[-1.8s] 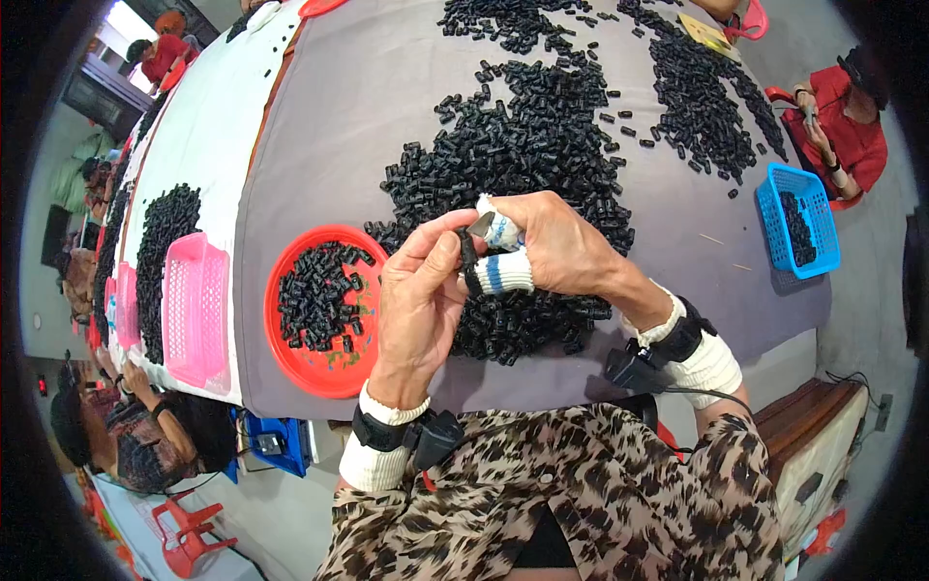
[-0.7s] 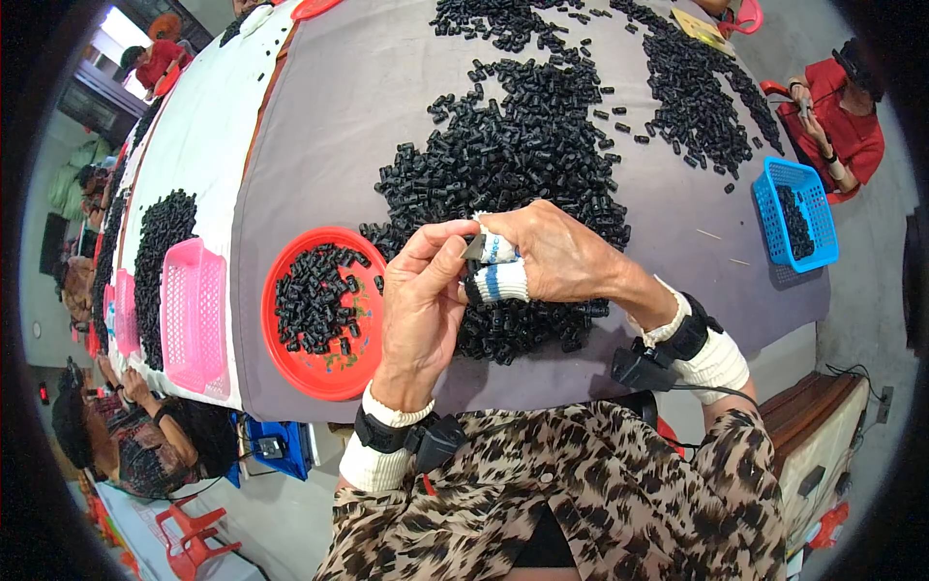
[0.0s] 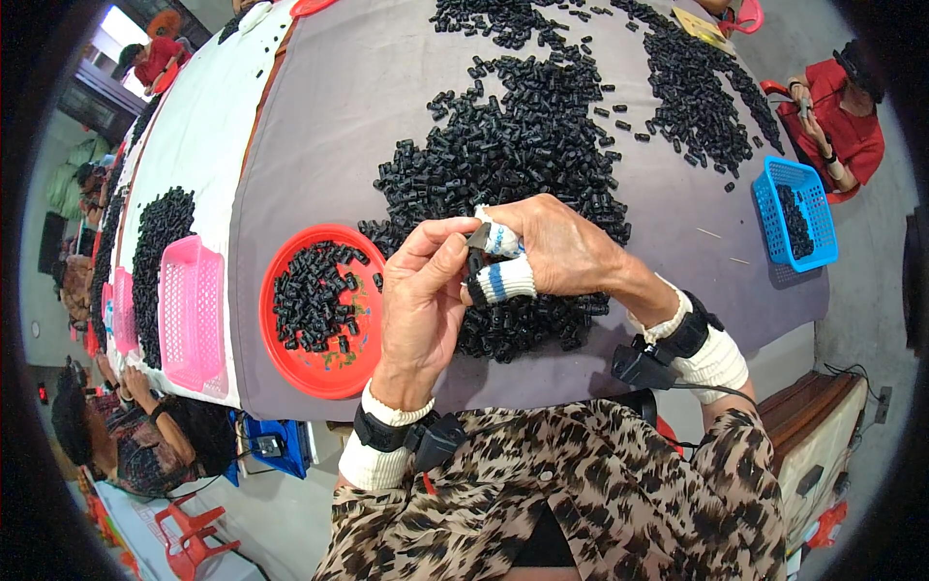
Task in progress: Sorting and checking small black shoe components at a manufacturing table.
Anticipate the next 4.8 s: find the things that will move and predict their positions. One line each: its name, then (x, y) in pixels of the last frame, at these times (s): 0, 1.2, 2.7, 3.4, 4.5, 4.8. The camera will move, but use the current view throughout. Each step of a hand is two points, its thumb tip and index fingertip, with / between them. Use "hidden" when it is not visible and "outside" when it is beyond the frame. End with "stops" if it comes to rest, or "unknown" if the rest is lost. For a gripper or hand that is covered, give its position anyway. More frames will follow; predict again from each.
small trimming knife: (480, 237) (509, 204) (490, 192) (488, 207) (459, 223) (461, 226)
small black shoe component: (475, 257) (366, 269) hidden hidden hidden hidden
left hand: (454, 235)/(467, 222) (349, 256)/(355, 238) (433, 251)/(428, 223) (441, 221)/(447, 195) (430, 239)/(439, 202) (433, 239)/(442, 205)
right hand: (475, 290)/(484, 252) (512, 227)/(507, 224) (467, 240)/(471, 212) (469, 248)/(481, 217) (459, 279)/(475, 235) (462, 282)/(473, 237)

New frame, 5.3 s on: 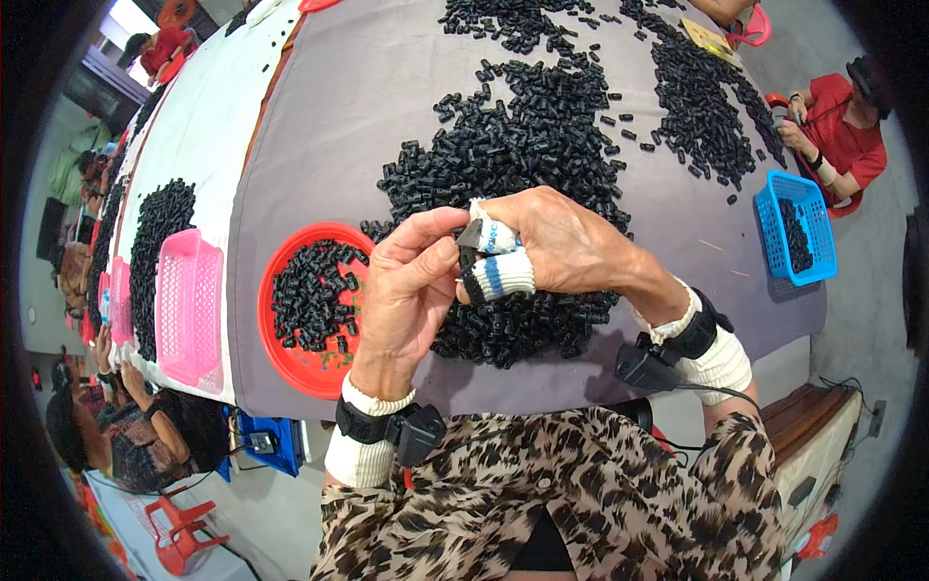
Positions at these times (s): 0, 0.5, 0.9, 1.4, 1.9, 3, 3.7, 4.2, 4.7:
small trimming knife: (472, 234) (474, 241) (483, 231) (476, 240) (480, 235) (492, 217) (474, 237) (472, 255) (478, 236)
right hand: (471, 287)/(480, 250) (473, 288)/(478, 254) (476, 285)/(496, 254) (473, 293)/(483, 254) (479, 291)/(497, 251) (478, 265)/(499, 234) (474, 292)/(483, 255) (468, 285)/(491, 260) (475, 288)/(494, 253)

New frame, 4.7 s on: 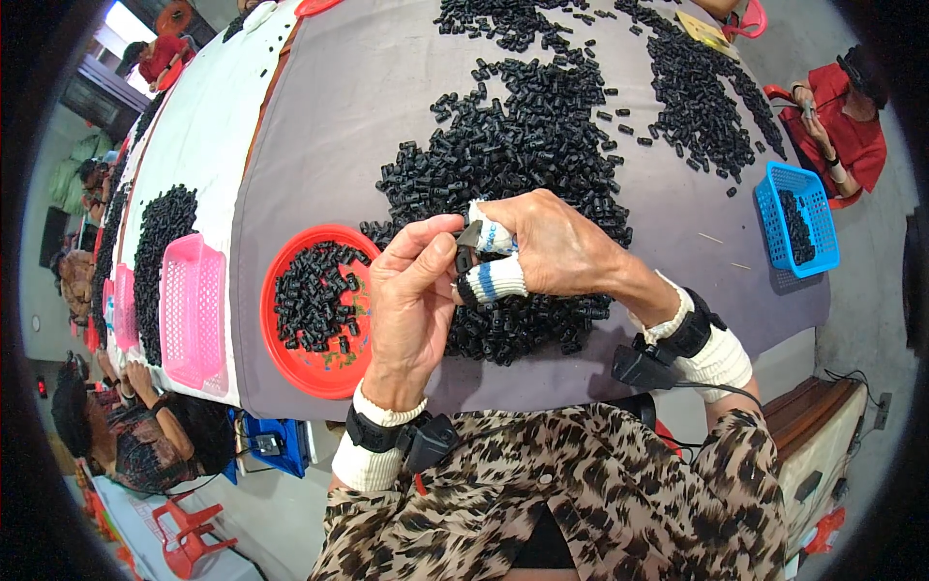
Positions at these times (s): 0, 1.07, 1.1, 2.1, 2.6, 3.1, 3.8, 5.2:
small trimming knife: (472, 234) (466, 252) (463, 253) (531, 193) (529, 211) (465, 199) (464, 199) (476, 197)
small black shoe component: hidden hidden hidden hidden (488, 254) (433, 231) (427, 219) (439, 220)
left hand: (442, 235)/(452, 218) (435, 240)/(445, 219) (432, 240)/(442, 218) (483, 286)/(476, 268) (481, 254)/(480, 246) (411, 229)/(415, 208) (413, 212)/(415, 183) (422, 222)/(428, 187)
right hand: (470, 285)/(489, 250) (460, 293)/(485, 258) (459, 294)/(483, 257) (537, 212)/(540, 212) (532, 233)/(536, 227) (455, 239)/(459, 222) (447, 240)/(458, 208) (460, 235)/(476, 208)

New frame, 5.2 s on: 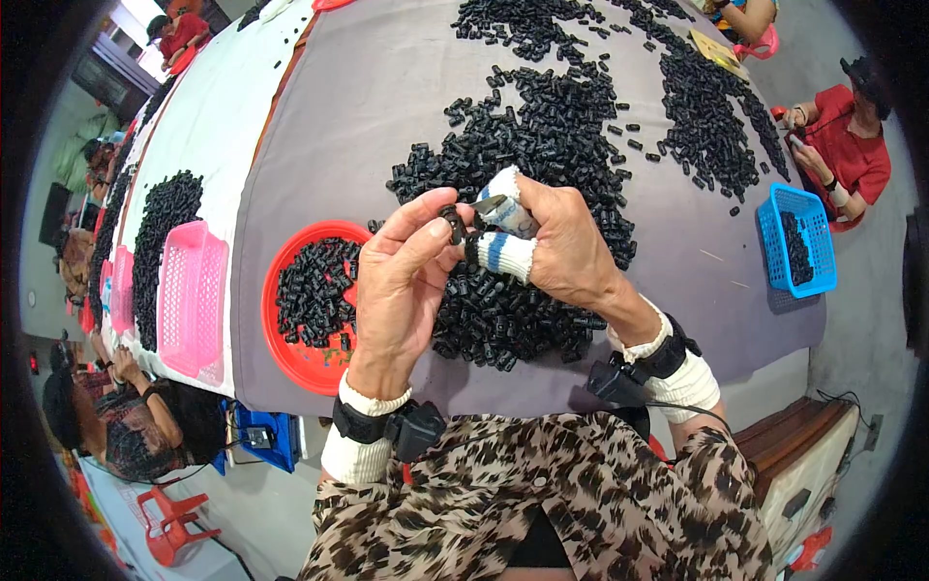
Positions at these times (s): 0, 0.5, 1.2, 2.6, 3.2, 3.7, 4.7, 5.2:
small trimming knife: (492, 203) (475, 206) (466, 226) (477, 233) (479, 245) (480, 234) (485, 222) (486, 225)
small black shoe component: (454, 224) (450, 234) (459, 245) (471, 256) (472, 259) (471, 256) (475, 244) (475, 247)
left hand: (438, 225)/(444, 191) (426, 231)/(438, 197) (435, 235)/(451, 203) (451, 244)/(463, 216) (451, 240)/(463, 212) (445, 243)/(464, 214) (464, 241)/(468, 212) (454, 237)/(468, 208)
right hand: (475, 240)/(491, 215) (466, 254)/(481, 227) (459, 273)/(490, 244) (474, 292)/(479, 250) (476, 282)/(476, 248) (477, 286)/(495, 255) (473, 270)/(501, 238) (478, 277)/(497, 245)

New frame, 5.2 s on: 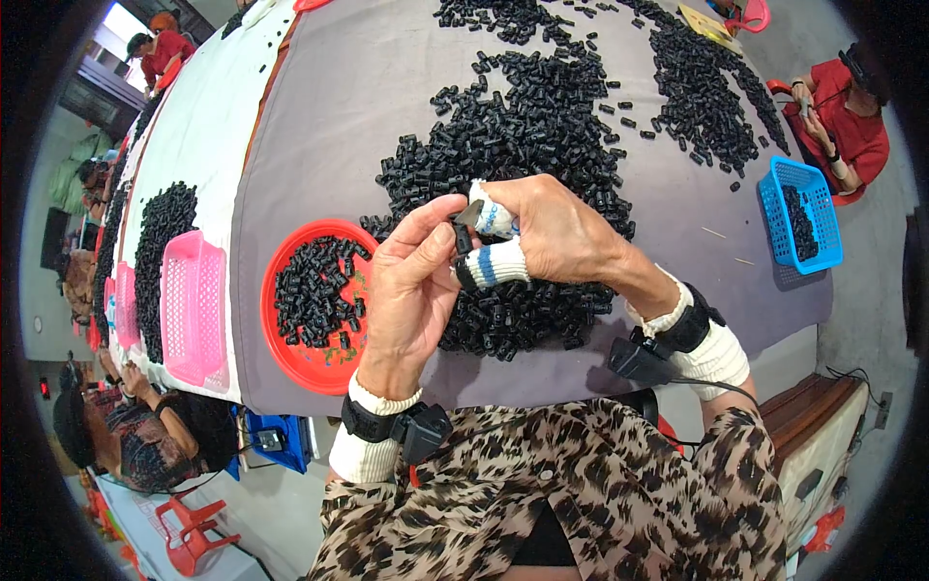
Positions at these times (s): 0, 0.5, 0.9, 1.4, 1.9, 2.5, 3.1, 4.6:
small trimming knife: (472, 214) (468, 217) (468, 231) (469, 221) (476, 217) (481, 210) (465, 221) (530, 182)
left hand: (439, 228)/(453, 197) (444, 226)/(456, 198) (441, 229)/(454, 201) (439, 233)/(455, 203) (439, 226)/(452, 197) (446, 224)/(458, 201) (434, 227)/(452, 205) (456, 260)/(453, 246)
right hand: (466, 267)/(485, 233) (462, 272)/(486, 238) (464, 271)/(480, 238) (467, 273)/(491, 241) (466, 268)/(489, 234) (470, 260)/(490, 226) (465, 276)/(481, 236) (523, 207)/(531, 206)

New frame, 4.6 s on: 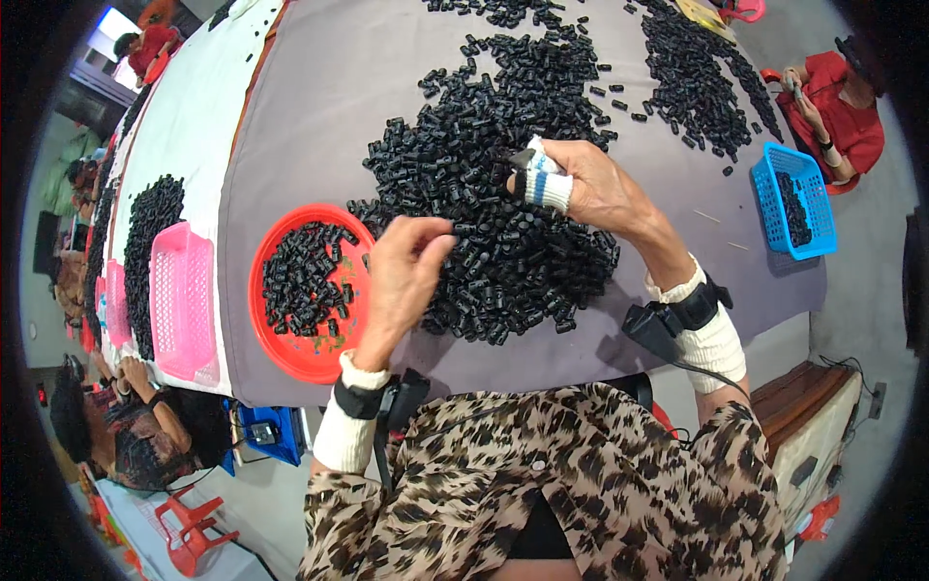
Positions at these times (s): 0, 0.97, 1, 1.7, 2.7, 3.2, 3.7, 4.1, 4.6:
small trimming knife: (523, 158) (456, 157) (446, 157) (417, 160) (437, 192) (444, 183) (449, 183) (454, 189) (477, 180)
small black shoe component: (460, 231) (409, 179) (407, 179) (397, 188) (431, 211) (439, 209) (442, 209) (444, 203) (449, 206)
left hand: (445, 241)/(442, 227) (384, 170)/(401, 146) (379, 172)/(397, 144) (369, 187)/(389, 147) (405, 190)/(426, 162) (412, 196)/(432, 166) (415, 195)/(438, 166) (418, 192)/(434, 162) (422, 189)/(431, 171)
right hand: (515, 184)/(523, 184) (444, 211)/(462, 186) (435, 213)/(451, 188) (410, 227)/(431, 187) (430, 235)/(462, 201) (449, 241)/(463, 201) (450, 243)/(460, 203) (450, 238)/(473, 202) (457, 241)/(476, 201)

